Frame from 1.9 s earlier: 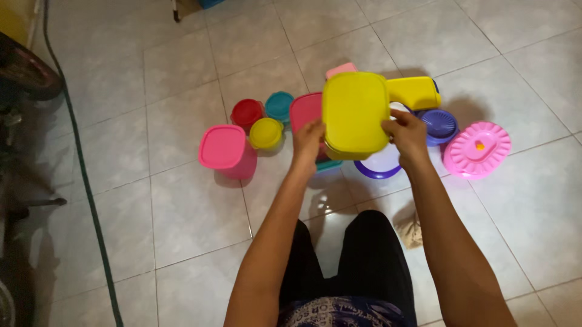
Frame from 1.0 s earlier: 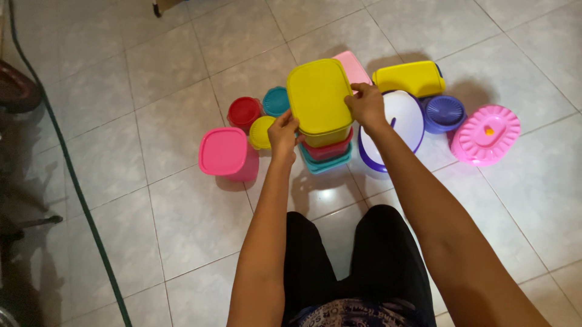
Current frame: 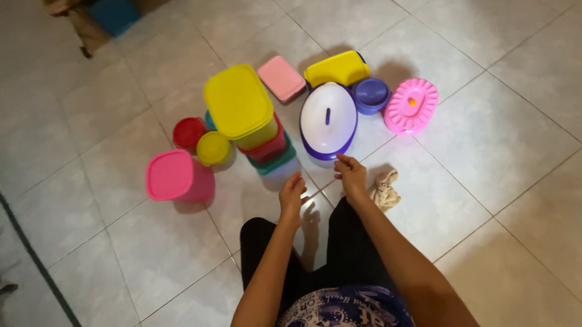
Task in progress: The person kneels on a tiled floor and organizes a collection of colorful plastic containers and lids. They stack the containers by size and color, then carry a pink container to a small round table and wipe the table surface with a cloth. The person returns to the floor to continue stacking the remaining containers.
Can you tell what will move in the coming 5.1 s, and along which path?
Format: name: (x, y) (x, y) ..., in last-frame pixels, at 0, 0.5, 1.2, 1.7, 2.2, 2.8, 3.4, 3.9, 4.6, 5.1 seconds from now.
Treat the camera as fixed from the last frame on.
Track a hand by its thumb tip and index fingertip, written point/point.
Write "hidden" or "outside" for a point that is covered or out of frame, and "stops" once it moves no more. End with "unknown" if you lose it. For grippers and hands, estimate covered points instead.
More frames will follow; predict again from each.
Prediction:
purple oval dish with white lid: (328, 119) (328, 119) (314, 122) (310, 121) (310, 126) stops
pink oval container with fluted lid: (411, 105) (411, 105) (411, 105) (411, 105) (412, 103) (406, 125) (412, 122) (396, 108) (350, 100) (350, 101)
small round purple container: (371, 94) (371, 94) (371, 94) (371, 94) (371, 94) (371, 94) (368, 109) (370, 151) (373, 132) (371, 136)
left hand: (302, 181)/(300, 174) (316, 156)/(309, 153) (313, 150)/(302, 157) (334, 151)/(322, 145) (396, 113)/(384, 110) (368, 114)/(354, 119) (366, 125)/(349, 122) (364, 165)/(348, 156) (367, 118)/(353, 104) (366, 144)/(358, 131)
right hand: (337, 162)/(337, 156) (344, 153)/(357, 149) (337, 138)/(346, 122) (346, 131)/(351, 126) (418, 124)/(436, 121) (411, 137)/(421, 138) (417, 135)/(427, 135) (410, 119)/(418, 114) (369, 110)/(374, 100) (385, 140)/(391, 139)

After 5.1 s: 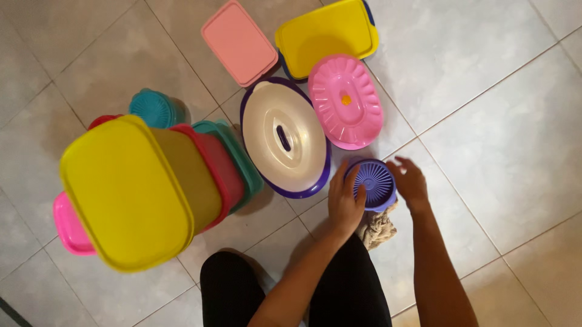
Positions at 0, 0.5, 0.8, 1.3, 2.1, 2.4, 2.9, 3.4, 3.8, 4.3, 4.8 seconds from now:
small round purple container: (372, 184) (360, 201) (311, 236) (224, 267) (199, 210) (200, 202) (190, 215) stops
hot pink square container: (73, 225) (73, 225) (73, 225) (73, 225) (73, 225) (73, 225) (80, 221) (93, 250) (107, 260) (115, 257) (115, 257)
left hand: (363, 186)/(353, 166) (349, 218)/(330, 198) (297, 267)/(282, 242) (212, 290)/(204, 269) (185, 228)/(184, 216) (191, 222)/(191, 212) (99, 241)/(101, 240) (112, 275)/(110, 275) (118, 287)/(122, 288) (145, 214)/(149, 202) (159, 180)/(143, 178)
right hand: (390, 163)/(397, 156) (381, 202)/(387, 193) (339, 227)/(345, 214) (253, 254)/(261, 239) (229, 210)/(240, 198) (230, 205)/(241, 195) (124, 223)/(138, 200) (124, 251)/(126, 224) (132, 263)/(136, 237) (165, 187)/(172, 172) (176, 167)/(188, 155)

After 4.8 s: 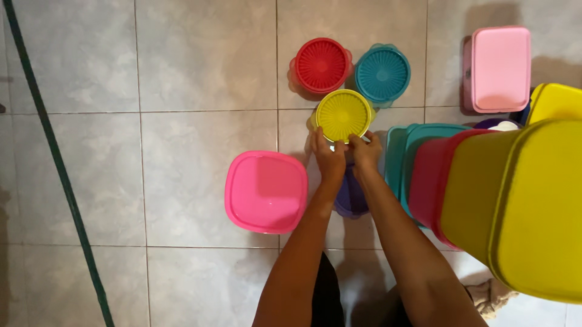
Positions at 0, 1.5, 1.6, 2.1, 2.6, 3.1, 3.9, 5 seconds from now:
small round yellow container: (344, 116) (347, 186) (347, 186) (351, 188) (351, 182) (347, 186) (347, 194) (347, 194)
left hand: (341, 140)/(320, 126) (335, 208)/(317, 187) (332, 207)/(317, 186) (337, 213)/(313, 193) (314, 205)/(339, 198) (337, 222)/(334, 210) outside (343, 105)/(346, 93)
right hand: (353, 135)/(363, 130) (355, 206)/(350, 201) (355, 205)/(354, 200) (371, 200)/(386, 181) (365, 207)/(379, 193) (363, 218)/(376, 203) outside/(436, 324) (351, 104)/(352, 94)

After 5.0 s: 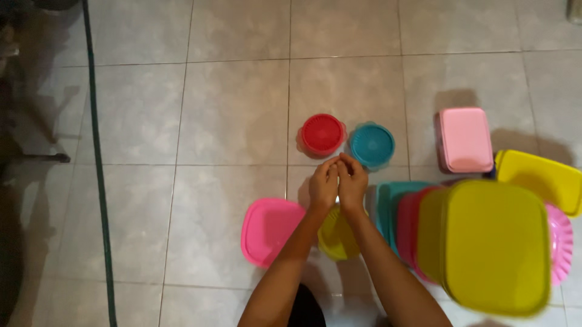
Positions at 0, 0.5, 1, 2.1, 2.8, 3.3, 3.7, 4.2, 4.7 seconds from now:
small round red container: (322, 134) (323, 135) (323, 133) (349, 239) (349, 233) (350, 249) stops
left hand: (334, 164)/(337, 155) (328, 148)/(314, 135) (326, 151)/(313, 139) (339, 260)/(323, 247) (342, 256)/(320, 244) (366, 215)/(355, 189) (366, 168)/(360, 148) (364, 163)/(358, 148) (363, 160)/(358, 145)
right hand: (340, 163)/(341, 156) (330, 150)/(339, 145) (329, 151)/(337, 142) (369, 270)/(377, 247) (372, 261)/(380, 240) (372, 211)/(382, 195) (372, 158)/(389, 151) (375, 159)/(369, 162) (371, 158)/(370, 162)

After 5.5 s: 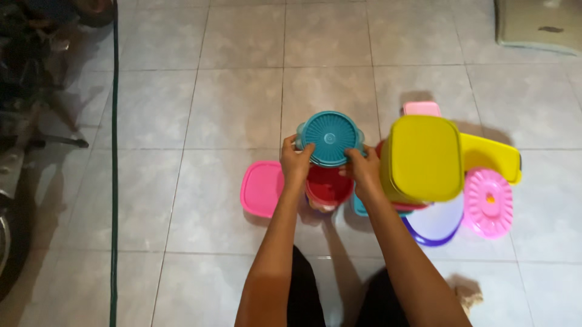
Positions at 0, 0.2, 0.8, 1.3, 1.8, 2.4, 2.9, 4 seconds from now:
purple oval dish with white lid: (434, 218) (434, 218) (434, 218) (434, 218) (434, 218) (434, 218) (447, 197) (466, 204)
pink oval container with fluted lid: (488, 202) (488, 202) (488, 202) (488, 202) (488, 202) (488, 202) (488, 202) (518, 225)
small round teal container: (330, 138) (329, 157) (333, 176) (333, 174) (329, 168) stops
left hand: (313, 145)/(298, 136) (315, 168)/(301, 162) (332, 191)/(325, 189) (318, 188)/(309, 190) (353, 228)/(353, 222) (425, 268)/(422, 261) (424, 231)/(407, 222) (434, 226)/(421, 221)
right hand: (348, 150)/(356, 144) (351, 167)/(364, 156) (353, 194)/(361, 175) (354, 196)/(364, 176) (366, 234)/(367, 216) (434, 271)/(433, 256) (461, 238)/(459, 236) (504, 254)/(496, 254)

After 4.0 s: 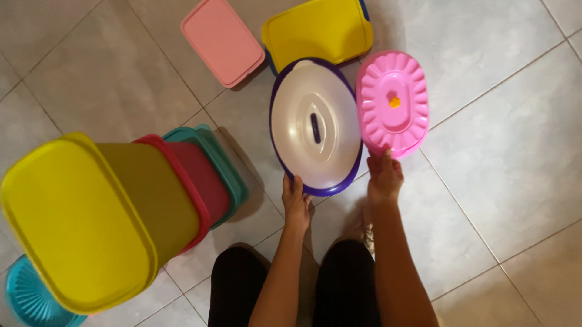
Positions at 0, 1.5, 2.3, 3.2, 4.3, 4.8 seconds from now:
purple oval dish with white lid: (316, 127) (370, 106) stops
pink oval container with fluted lid: (393, 104) (446, 107) stops
flat yellow lunch box with blue clips: (316, 34) (316, 34) (289, 66) (241, 140) (204, 104) (204, 104)
light pink rectangular box: (222, 42) (222, 42) (222, 42) (222, 42) (210, 51) (223, 46)
left hand: (297, 176)/(292, 169) (264, 111)/(267, 105) (259, 123)/(249, 120) (288, 170)/(274, 157) (249, 127)/(240, 118) (244, 129)/(224, 122)
right hand: (391, 151)/(386, 152) (290, 94)/(290, 97) (292, 118)/(299, 120) (304, 162)/(303, 147) (237, 76)/(248, 71) (262, 75)/(266, 72)

